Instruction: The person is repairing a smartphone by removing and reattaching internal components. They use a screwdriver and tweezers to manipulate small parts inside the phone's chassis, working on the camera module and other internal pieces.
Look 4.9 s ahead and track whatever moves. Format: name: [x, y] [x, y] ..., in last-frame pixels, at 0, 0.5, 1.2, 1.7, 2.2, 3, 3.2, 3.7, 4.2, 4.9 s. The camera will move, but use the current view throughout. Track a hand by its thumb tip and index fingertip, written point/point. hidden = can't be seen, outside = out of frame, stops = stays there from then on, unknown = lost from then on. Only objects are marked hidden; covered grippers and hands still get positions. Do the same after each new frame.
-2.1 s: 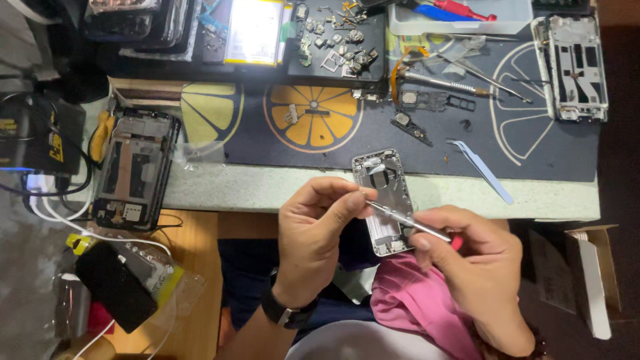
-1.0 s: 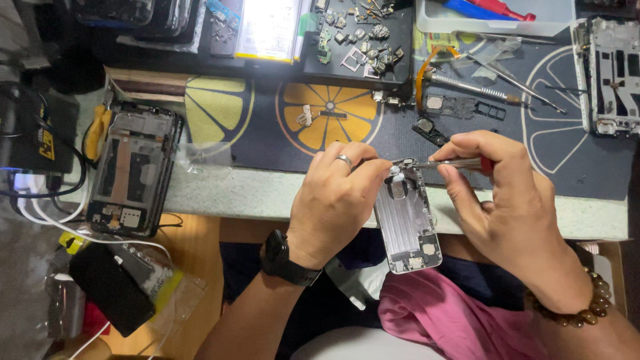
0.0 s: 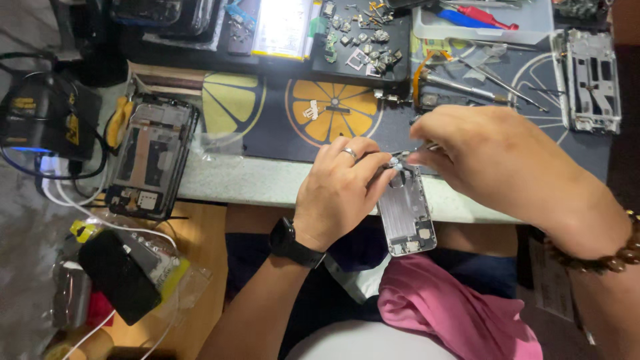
silver iPhone rear housing: [405, 207] [403, 208] [404, 207] [408, 208] [410, 211] [404, 199] [405, 186] [399, 178] [397, 181] [402, 187]
silver screwdriver with red cap: [425, 147] [411, 155] [469, 182] [459, 184] [443, 157] [415, 150] [435, 147] [324, 152] [351, 151] [353, 144]
red plastic screwdriver: [484, 17] [484, 17] [484, 17] [484, 17] [484, 17] [484, 17] [484, 17] [484, 17] [490, 11] [421, 133]
left hand: [391, 177]/[386, 161] [393, 182]/[387, 161] [392, 184]/[386, 162] [394, 183]/[386, 170] [397, 187]/[386, 175] [390, 165]/[382, 142] [392, 161]/[384, 153] [320, 122]/[333, 144] [359, 153]/[347, 155] [363, 155]/[357, 143]
right hand: [412, 164]/[420, 139] [417, 162]/[414, 151] [469, 182]/[476, 173] [460, 189]/[468, 182] [446, 163]/[450, 157] [415, 156]/[422, 150] [437, 150]/[446, 144] [490, 37]/[485, 34] [505, 18]/[498, 6] [414, 145]/[412, 121]

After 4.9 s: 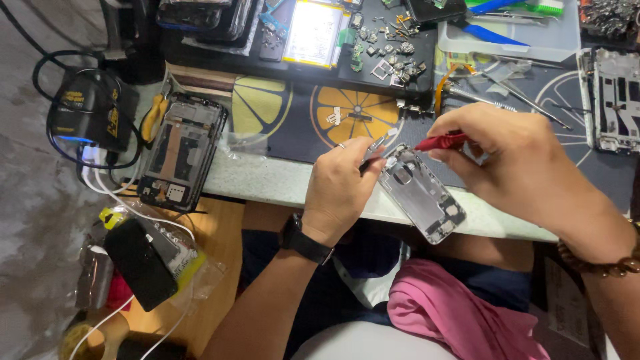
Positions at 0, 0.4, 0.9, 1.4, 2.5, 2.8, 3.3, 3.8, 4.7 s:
silver screwdriver with red cap: [373, 150] [372, 150] [373, 150] [367, 145] [368, 146] [368, 145] [369, 144] [365, 144] [433, 167]
red plastic screwdriver: [442, 142] [434, 146] [429, 149] [419, 141] [442, 153] [445, 162] [497, 155] [563, 46] [521, 38]
left hand: [383, 161]/[377, 149] [383, 161]/[376, 153] [383, 161]/[377, 153] [385, 163]/[373, 146] [386, 162]/[373, 148] [387, 162]/[372, 148] [391, 161]/[376, 147] [371, 149]/[371, 141] [424, 181]/[415, 140]
right hand: [434, 153]/[433, 129] [427, 158]/[430, 142] [425, 162]/[426, 146] [414, 159]/[418, 138] [428, 162]/[438, 148] [433, 168]/[441, 154] [491, 159]/[508, 157] [563, 58]/[565, 46] [435, 173]/[441, 154]

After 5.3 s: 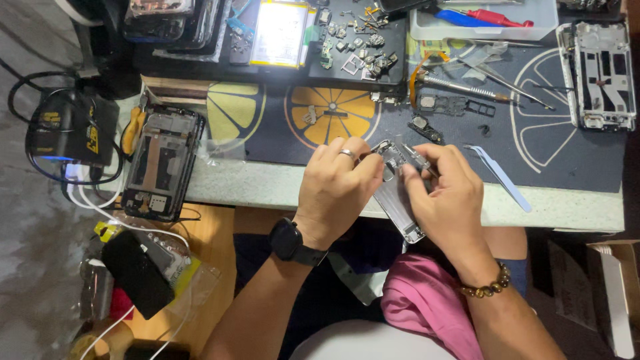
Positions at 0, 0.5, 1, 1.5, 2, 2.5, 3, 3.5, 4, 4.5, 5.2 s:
silver screwdriver with red cap: [420, 160] [410, 162] [410, 164] [408, 165] [412, 165] [414, 166] [416, 167] [440, 151] [411, 148] [429, 139] [419, 145]
small flex cable piece: hidden hidden hidden hidden hidden hidden [360, 120] [379, 147] [378, 162] [394, 158] [387, 159]
left hand: [378, 167]/[372, 169] [373, 156]/[372, 155] [369, 151]/[367, 150] [380, 166]/[373, 147] [382, 162]/[378, 146] [374, 159]/[377, 152] [357, 130]/[358, 127] [369, 155]/[375, 147] [384, 171]/[381, 165] [386, 174]/[387, 159] [381, 160]/[381, 151]
right hand: [410, 167]/[418, 155] [406, 165]/[410, 160] [409, 165]/[410, 160] [408, 166]/[409, 161] [410, 167]/[411, 159] [411, 167]/[413, 161] [412, 166]/[414, 161] [418, 159]/[422, 164] [392, 159]/[387, 156] [407, 148]/[399, 153] [399, 156]/[392, 176]

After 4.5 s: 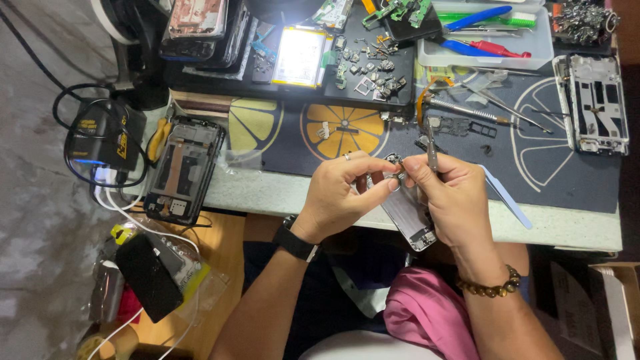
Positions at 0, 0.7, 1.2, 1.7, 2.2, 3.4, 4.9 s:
silver screwdriver with red cap: [432, 154] [423, 159] [422, 168] [410, 165] [418, 159] [403, 42] [578, 85]
left hand: [392, 185]/[393, 171] [387, 172]/[387, 163] [387, 177]/[384, 175] [390, 180]/[385, 178] [390, 183]/[389, 178] [382, 167]/[381, 157] [374, 165]/[370, 138]
right hand: [412, 162]/[404, 166] [404, 168]/[397, 188] [401, 169]/[396, 164] [394, 169]/[392, 170] [402, 169]/[400, 173] [397, 55]/[399, 55] [559, 99]/[567, 96]

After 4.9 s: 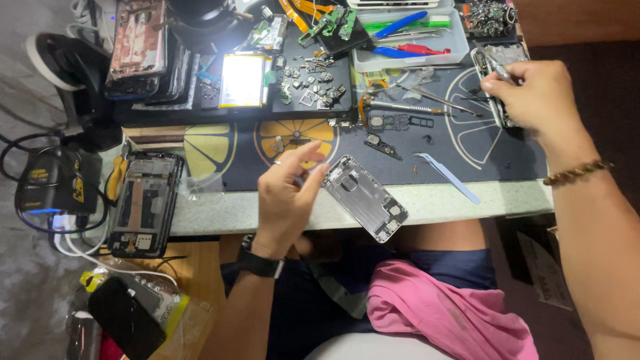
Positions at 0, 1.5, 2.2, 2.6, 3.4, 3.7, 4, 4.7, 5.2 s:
silver iPhone rear housing: [364, 198] [371, 187] [377, 184] [376, 187] [373, 180] [373, 179] [375, 180] [383, 183] [382, 187]
silver screwdriver with red cap: [500, 70] [421, 208] [421, 223] [411, 238] [428, 218] [434, 217] [435, 216] [442, 238] [432, 249]
left hand: [326, 167]/[319, 142] [325, 170]/[321, 174] [325, 170]/[325, 169] [325, 171]/[325, 170] [325, 169]/[323, 170] [325, 167]/[324, 170] [323, 166]/[322, 170] [327, 173]/[326, 173] [327, 175]/[327, 175]
right hand: [487, 84]/[493, 81] [406, 224]/[409, 192] [407, 227]/[413, 201] [404, 231]/[412, 213] [408, 217]/[416, 196] [412, 214]/[417, 195] [412, 215]/[417, 194] [411, 230]/[436, 199] [407, 235]/[427, 205]

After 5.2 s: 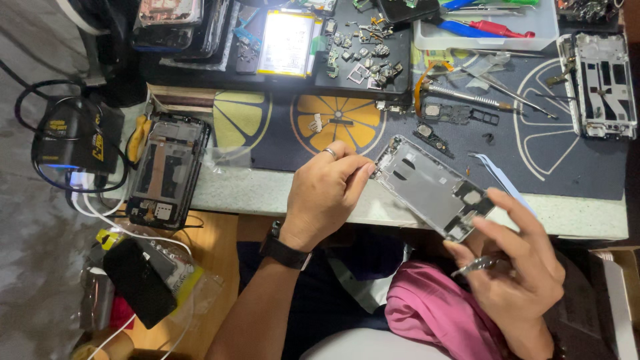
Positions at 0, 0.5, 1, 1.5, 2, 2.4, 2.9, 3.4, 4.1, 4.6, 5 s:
silver iPhone rear housing: [432, 188] [430, 172] [428, 163] [414, 178] [413, 193] [407, 199] [416, 199] [423, 191] [426, 183] [422, 176] [420, 175]
silver screwdriver with red cap: [480, 264] [507, 199] [499, 181] [484, 212] [481, 195] [464, 159] [469, 155] [476, 170] [480, 167] [435, 138] [430, 138]
left hand: [371, 167]/[370, 167] [372, 170]/[375, 152] [372, 175]/[361, 126] [371, 192]/[372, 170] [390, 226]/[379, 188] [387, 238]/[399, 197] [393, 235]/[406, 206] [422, 231]/[419, 201] [391, 194]/[383, 158] [392, 188]/[384, 156] [392, 187]/[383, 156]
right hand: [451, 243]/[482, 215] [480, 195]/[479, 195] [473, 192]/[475, 189] [480, 209]/[483, 179] [468, 200]/[470, 185] [448, 164]/[450, 157] [467, 169]/[461, 153] [472, 174]/[482, 162] [476, 171]/[495, 155] [425, 144]/[434, 113] [418, 145]/[425, 112]

